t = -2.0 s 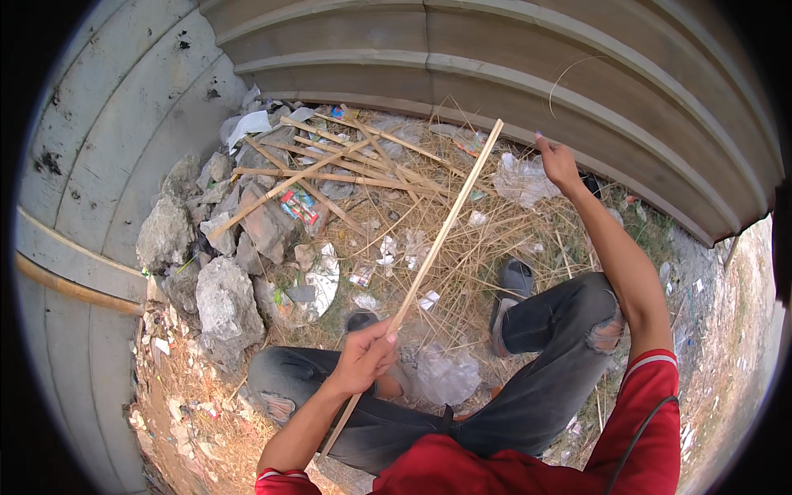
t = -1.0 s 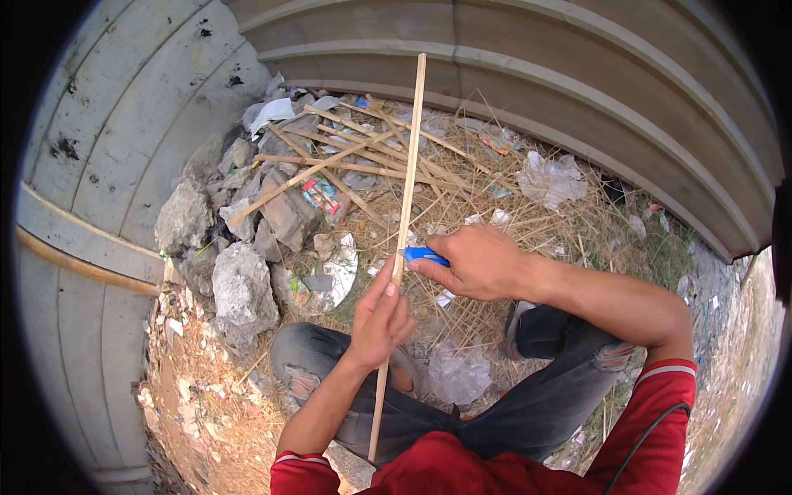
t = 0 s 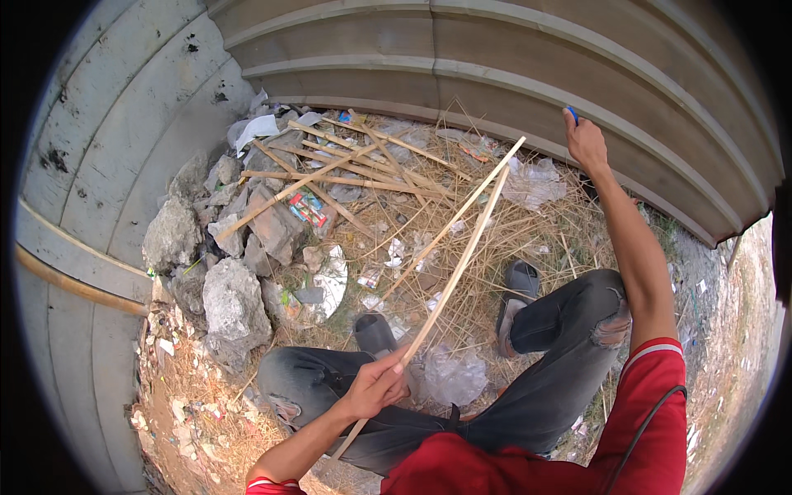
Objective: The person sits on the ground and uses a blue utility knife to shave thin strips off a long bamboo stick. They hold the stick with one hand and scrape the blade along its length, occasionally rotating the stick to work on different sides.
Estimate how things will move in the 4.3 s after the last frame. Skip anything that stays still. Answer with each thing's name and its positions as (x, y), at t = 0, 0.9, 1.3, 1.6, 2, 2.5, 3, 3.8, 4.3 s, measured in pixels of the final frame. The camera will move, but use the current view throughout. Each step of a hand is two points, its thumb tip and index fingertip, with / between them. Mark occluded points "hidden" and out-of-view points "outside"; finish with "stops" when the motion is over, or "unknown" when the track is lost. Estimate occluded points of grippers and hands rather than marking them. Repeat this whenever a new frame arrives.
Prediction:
long bamboo stick: (436, 313) (424, 257) (416, 267) (422, 272) (411, 283) (466, 317) (403, 273) (402, 274) (450, 283)
blue utility knife: (573, 115) (447, 266) (446, 224) (462, 213) (448, 215) (582, 128) (449, 228) (422, 270) (538, 138)
left hand: (400, 355)/(414, 329) (424, 277)/(436, 256) (424, 283)/(432, 263) (425, 301)/(432, 278) (416, 308)/(419, 284) (420, 367)/(436, 345) (402, 299)/(417, 279) (402, 291)/(418, 278) (423, 334)/(440, 318)
right hand: (555, 116)/(565, 138) (442, 276)/(456, 270) (443, 230)/(463, 230) (452, 228)/(474, 233) (442, 229)/(466, 232) (564, 124)/(572, 148) (441, 237)/(464, 239) (419, 281)/(439, 269) (526, 137)/(542, 162)

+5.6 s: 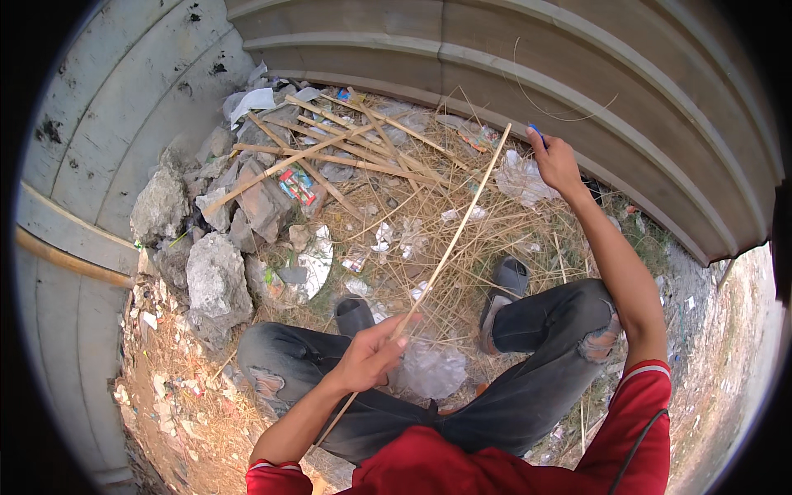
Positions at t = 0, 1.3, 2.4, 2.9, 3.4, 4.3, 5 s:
long bamboo stick: (431, 283) (433, 279) (396, 255) (392, 268) (392, 278) (385, 262) (383, 259)
blue utility knife: (537, 132) (539, 123) (422, 263) (420, 245) (434, 201) (495, 141) (408, 263)
left hand: (404, 338)/(415, 314) (414, 329)/(422, 303) (391, 287)/(402, 264) (386, 289)/(407, 276) (392, 291)/(409, 274) (381, 303)/(387, 274) (385, 280)/(389, 254)
right hand: (526, 130)/(538, 155) (529, 125)/(525, 148) (418, 282)/(433, 264) (413, 263)/(431, 254) (428, 202)/(452, 208) (474, 146)/(474, 165) (400, 273)/(423, 264)

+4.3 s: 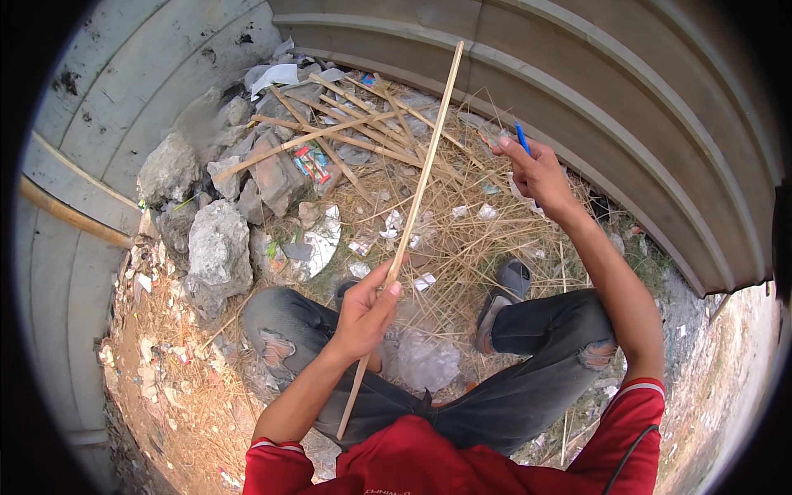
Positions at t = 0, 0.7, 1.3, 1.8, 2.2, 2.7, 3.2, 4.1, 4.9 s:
long bamboo stick: (403, 244) (401, 240) (431, 277) (419, 263) (437, 269) (456, 286) (425, 264) (434, 287) (447, 274)
blue utility knife: (523, 141) (427, 247) (519, 143) (549, 145) (561, 138) (618, 143) (528, 169) (547, 153) (566, 155)
left hand: (395, 284)/(403, 257) (402, 261)/(407, 237) (421, 309)/(431, 286) (406, 304)/(408, 275) (424, 315)/(424, 286) (418, 338)/(426, 305) (391, 321)/(408, 297) (408, 332)/(421, 306) (411, 327)/(420, 295)
right hand: (504, 142)/(500, 161) (419, 256)/(440, 251) (515, 140)/(527, 166) (532, 144)/(528, 164) (542, 141)/(546, 162) (600, 127)/(593, 144) (518, 170)/(529, 188) (549, 139)/(560, 166) (540, 153)/(543, 166)

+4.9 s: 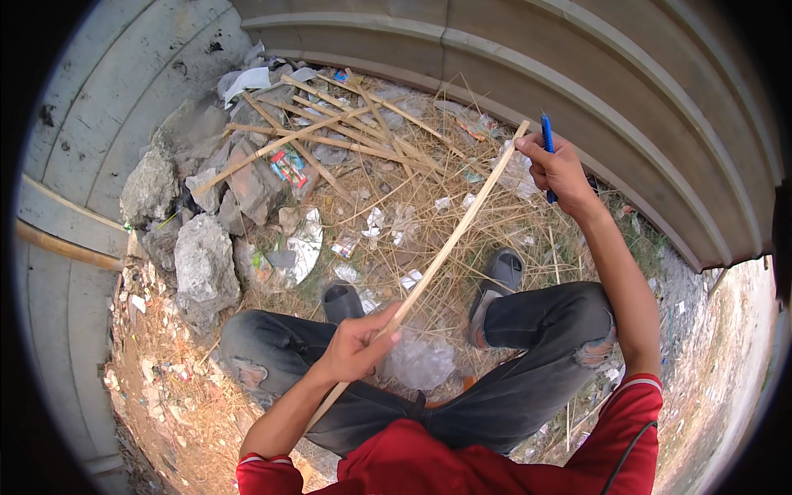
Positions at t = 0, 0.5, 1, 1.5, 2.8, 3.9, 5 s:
long bamboo stick: (427, 277) (402, 259) (418, 291) (411, 281) (410, 276) (406, 285) (399, 271)
blue utility knife: (548, 141) (433, 247) (531, 136) (524, 136) (509, 155) (510, 125) (451, 196)
left hand: (394, 334)/(401, 300) (399, 297)/(398, 261) (398, 343)/(406, 310) (389, 335)/(393, 302) (382, 327)/(396, 302) (384, 332)/(398, 304) (395, 302)/(396, 269)
right hand: (520, 142)/(523, 155) (429, 256)/(456, 250) (529, 130)/(542, 158) (504, 131)/(501, 151) (492, 153)/(515, 181) (501, 123)/(517, 155) (433, 211)/(443, 224)

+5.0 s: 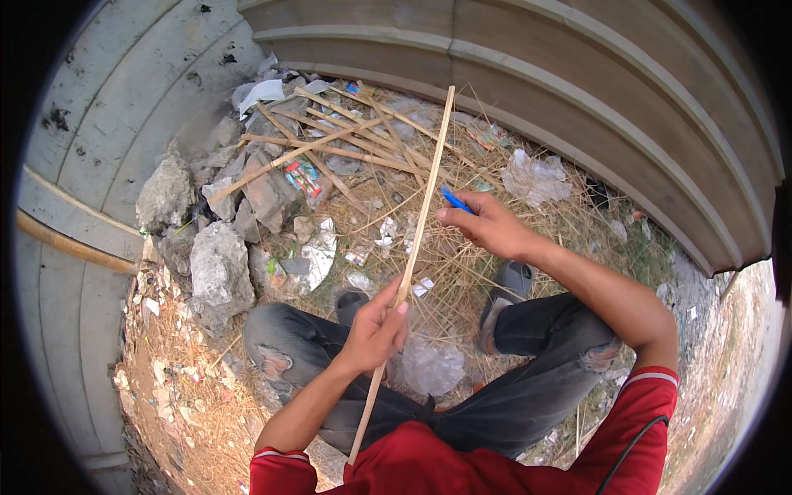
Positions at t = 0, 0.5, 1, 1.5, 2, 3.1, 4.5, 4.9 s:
long bamboo stick: (407, 276) (401, 257) (401, 273) (385, 281) (433, 297) (395, 273) (407, 266) (402, 276)
blue utility knife: (457, 203) (418, 286) (440, 204) (416, 240) (557, 127) (420, 264) (451, 214) (461, 179)
left hand: (403, 305)/(405, 274) (395, 290)/(400, 261) (398, 297)/(401, 265) (388, 296)/(390, 266) (403, 344)/(414, 312) (394, 302)/(393, 266) (389, 323)/(394, 286) (393, 318)/(398, 284)
right hand: (439, 218)/(449, 230) (415, 295)/(429, 286) (432, 214)/(452, 214) (413, 242)/(435, 239) (546, 127)/(553, 152) (413, 277)/(435, 264) (439, 222)/(466, 227) (452, 182)/(477, 191)

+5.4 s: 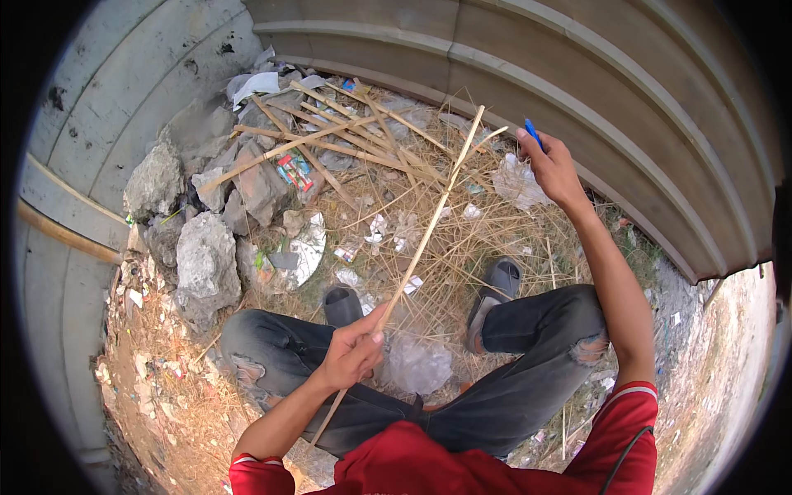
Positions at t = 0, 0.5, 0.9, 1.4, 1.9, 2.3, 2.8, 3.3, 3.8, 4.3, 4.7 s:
long bamboo stick: (406, 277) (419, 274) (422, 285) (447, 292) (434, 292) (426, 281) (403, 284) (384, 288) (413, 306) (387, 296) (388, 304)
blue utility knife: (533, 135) (502, 168) (501, 192) (593, 136) (635, 139) (523, 151) (464, 198) (417, 252) (502, 134) (473, 178) (439, 220)
left hand: (378, 339)/(387, 304) (390, 335)/(400, 301) (393, 338)/(404, 306) (407, 347)/(419, 313) (392, 356)/(405, 322) (398, 335)/(407, 297) (395, 296)/(411, 289) (386, 284)/(399, 289) (400, 322)/(410, 329) (376, 308)/(397, 319) (382, 307)/(402, 317)
right hand: (522, 134)/(528, 158) (491, 176)/(484, 159) (486, 208)/(483, 189) (565, 122)/(565, 131) (610, 121)/(608, 130) (490, 156)/(486, 174) (442, 209)/(467, 219) (414, 255)/(442, 254) (501, 130)/(520, 158) (456, 183)/(480, 206) (435, 217)/(465, 225)

